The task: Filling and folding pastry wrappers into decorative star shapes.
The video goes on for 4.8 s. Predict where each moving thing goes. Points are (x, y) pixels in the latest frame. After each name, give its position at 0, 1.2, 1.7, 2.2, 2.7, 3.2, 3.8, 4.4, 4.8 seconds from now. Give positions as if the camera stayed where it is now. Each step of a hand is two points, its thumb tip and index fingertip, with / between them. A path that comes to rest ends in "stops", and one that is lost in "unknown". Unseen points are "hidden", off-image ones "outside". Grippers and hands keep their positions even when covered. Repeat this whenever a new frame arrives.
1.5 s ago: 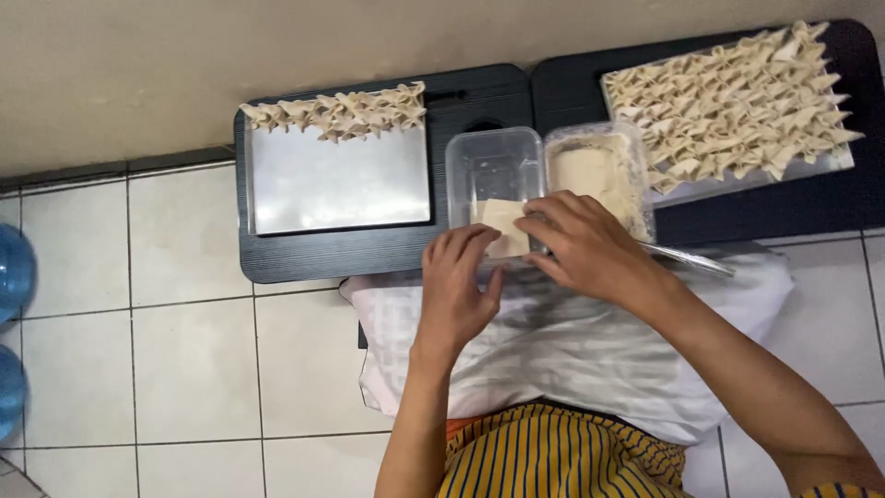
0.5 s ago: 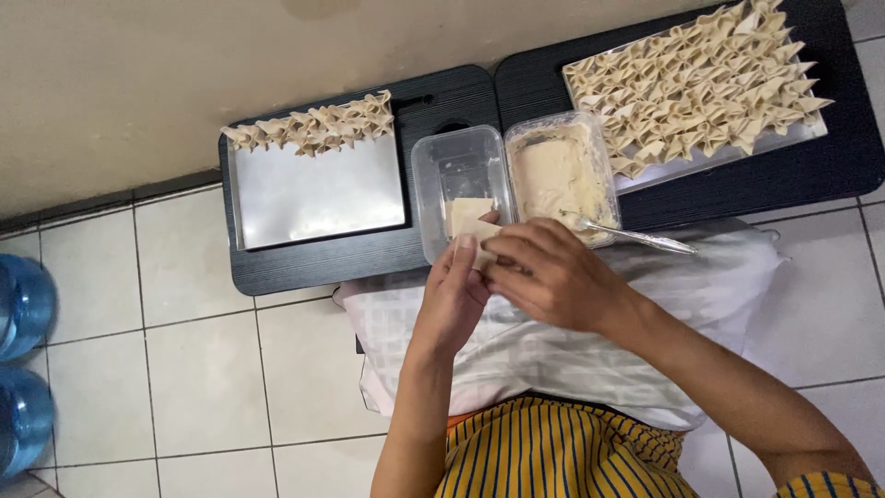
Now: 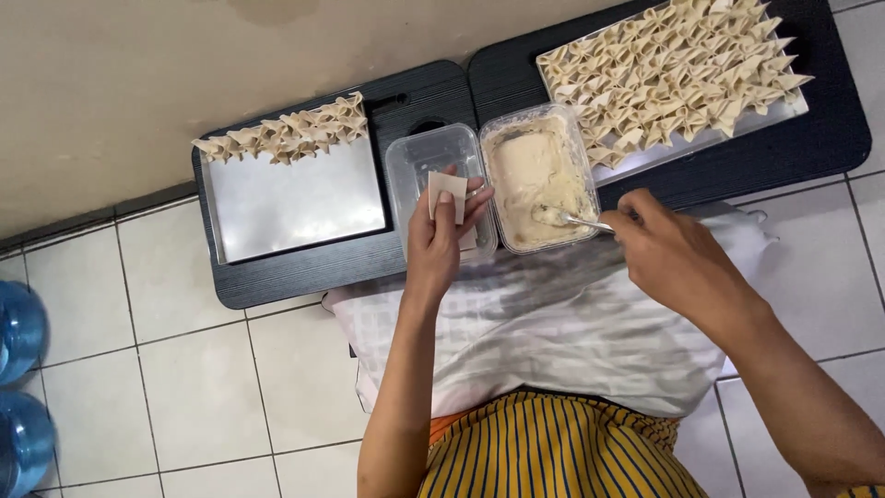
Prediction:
square pastry wrapper: (447, 196) (451, 200) (453, 201) (453, 201) (452, 201) (453, 202) (448, 203) (471, 206) (508, 212)
metal fork: (600, 225) (588, 195) (589, 196) (582, 205) (586, 199) (584, 200) (582, 197) (612, 187) (614, 191)
left hand: (445, 193)/(455, 167) (449, 198)/(457, 171) (449, 198)/(459, 170) (444, 201)/(457, 170) (444, 200)/(455, 168) (444, 201)/(455, 170) (435, 198)/(447, 171) (466, 198)/(469, 201) (490, 203)/(498, 211)
right hand: (648, 241)/(609, 217) (600, 185)/(600, 191) (587, 190)/(601, 190) (581, 201)/(596, 203) (581, 202)/(589, 196) (578, 204)/(588, 194) (581, 198)/(588, 195) (641, 183)/(636, 189) (651, 193)/(639, 191)

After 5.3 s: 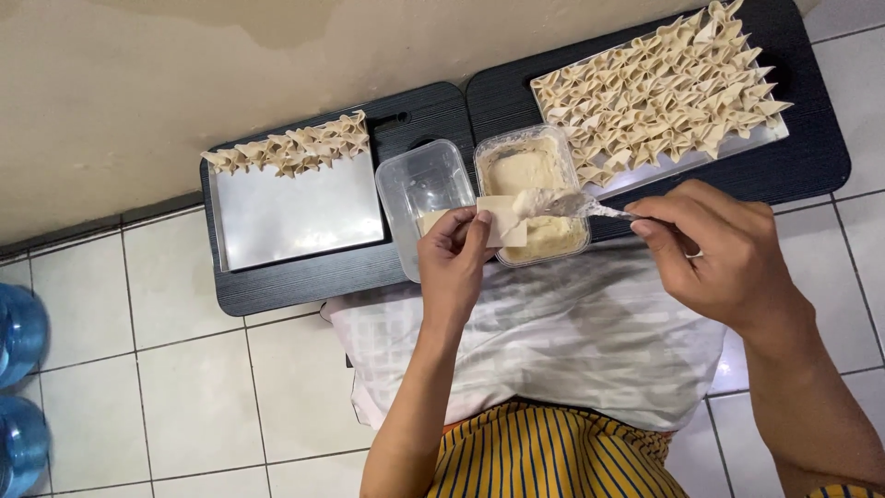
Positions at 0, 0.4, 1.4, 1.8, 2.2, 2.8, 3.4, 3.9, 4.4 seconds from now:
metal fork: (611, 212) (593, 213) (586, 224) (586, 226) (588, 225) (581, 236) (591, 232) (592, 241) (594, 229)
left hand: (484, 216)/(494, 219) (486, 217)/(495, 218) (479, 214)/(487, 216) (479, 213)/(479, 231) (474, 215)/(477, 233) (474, 217)/(479, 231) (472, 230)/(474, 241) (469, 230)/(467, 219) (473, 246)/(470, 252)
right hand: (643, 214)/(634, 214) (617, 213)/(609, 212) (600, 223)/(593, 224) (600, 225)/(593, 227) (603, 225)/(596, 224) (616, 227)/(586, 232) (617, 224)/(604, 225) (658, 236)/(602, 247) (675, 225)/(605, 228)

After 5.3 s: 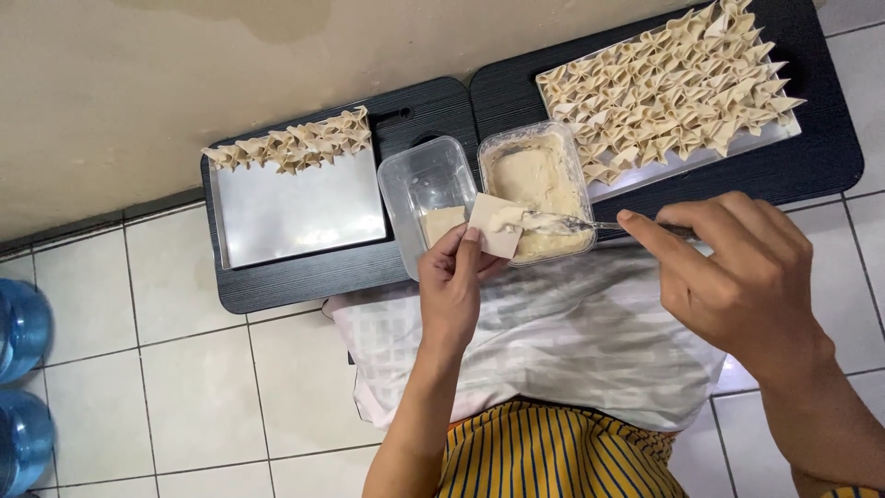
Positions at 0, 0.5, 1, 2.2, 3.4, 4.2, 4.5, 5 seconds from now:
square pastry wrapper: (495, 225) (489, 228) (500, 227) (505, 224) (493, 217) (502, 217) (500, 215) (496, 207)
metal fork: (603, 225) (601, 233) (611, 216) (611, 225) (601, 213) (601, 207) stops
left hand: (474, 231)/(499, 234) (469, 230)/(491, 256) (471, 225)/(486, 271) (473, 227)/(487, 266) (464, 223)/(467, 267) (481, 233)/(494, 213) (476, 227)/(499, 220) (484, 226)/(505, 245)
right hand: (697, 225)/(620, 220) (691, 229)/(609, 230) (695, 208)/(628, 219) (708, 222)/(631, 222) (695, 218)/(604, 203) (695, 226)/(613, 199) (676, 215)/(617, 199) (647, 208)/(609, 195)

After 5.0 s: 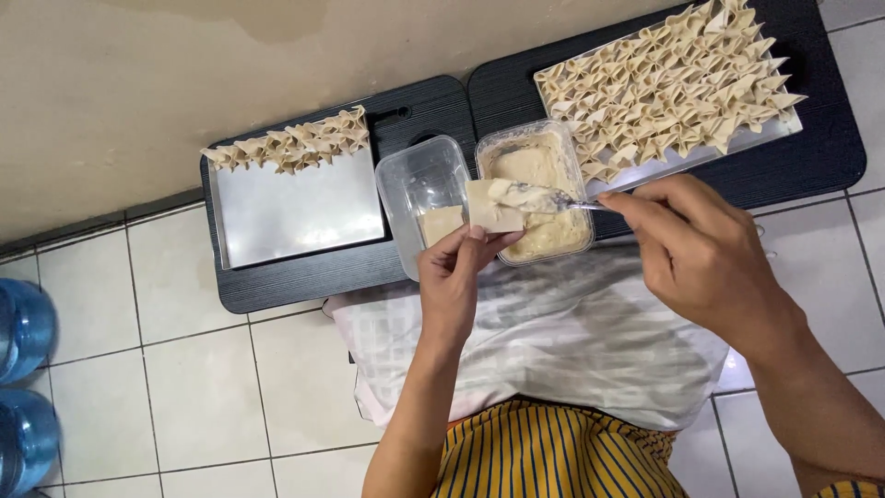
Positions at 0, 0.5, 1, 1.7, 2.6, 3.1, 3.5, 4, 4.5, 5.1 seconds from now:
square pastry wrapper: (494, 206) (485, 204) (485, 203) (506, 222) (498, 214) (485, 210) (475, 207) (477, 211) (483, 212) (494, 210)
metal fork: (593, 205) (587, 224) (601, 211) (619, 201) (587, 224) (599, 233) (604, 221) (603, 208) (602, 211) (599, 203)
left hand: (481, 226)/(502, 245) (465, 219)/(472, 250) (461, 219)/(490, 210) (480, 231)/(503, 240) (474, 225)/(498, 238) (463, 224)/(489, 216) (450, 223)/(476, 217) (451, 229)/(475, 218) (458, 231)/(479, 209) (466, 227)/(489, 213)
right hand: (645, 207)/(606, 194) (650, 221)/(597, 211) (696, 208)/(626, 204) (693, 198)/(659, 195) (620, 226)/(594, 214) (652, 232)/(623, 223) (667, 217)/(637, 210) (673, 205)/(640, 199) (668, 200)/(636, 198) (665, 193)/(637, 189)

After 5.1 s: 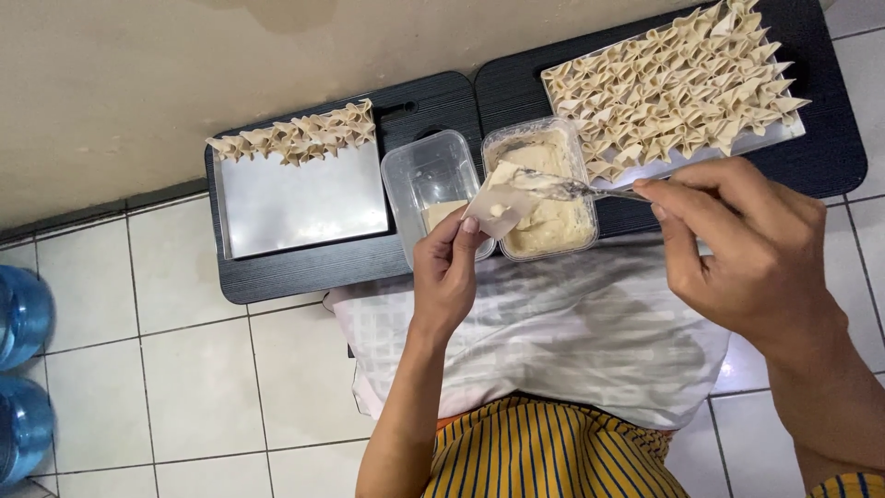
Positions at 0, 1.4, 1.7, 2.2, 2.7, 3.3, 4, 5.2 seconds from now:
square pastry wrapper: (501, 205) (502, 239) (500, 245) (506, 242) (510, 246) (515, 248) stops
metal fork: (613, 192) (535, 219) stops
left hand: (472, 220)/(495, 208) (476, 228)/(493, 214) (477, 235)/(493, 221) (504, 274)/(507, 220) (512, 266)/(518, 234) (521, 261)/(527, 238) (525, 257)/(530, 242) (506, 260)/(511, 251)
right hand: (672, 189)/(644, 185) (532, 255)/(524, 252) (523, 257)/(522, 253) (522, 246)/(525, 245) (530, 244)/(536, 245) (532, 244)/(541, 247) (538, 241)/(541, 220) (535, 245)/(545, 216)

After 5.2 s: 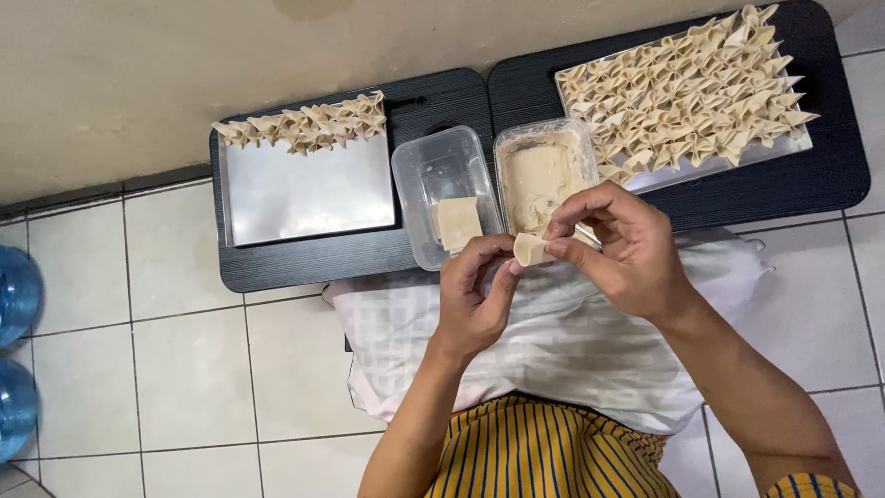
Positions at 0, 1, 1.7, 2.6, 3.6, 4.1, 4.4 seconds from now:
square pastry wrapper: (532, 249) (541, 255) (520, 236) (511, 230) (513, 237) (513, 240) (514, 246)
left hand: (516, 260)/(521, 251) (534, 273)/(539, 260) (501, 246)/(507, 237) (494, 244)/(495, 233) (493, 243)/(494, 236) (497, 250)/(497, 241) (498, 255)/(497, 248)
right hand: (546, 246)/(557, 218) (550, 252)/(560, 233) (541, 256)/(562, 233) (535, 243)/(537, 239) (539, 244)/(533, 234) (538, 246)/(537, 243) (533, 250)/(539, 249)

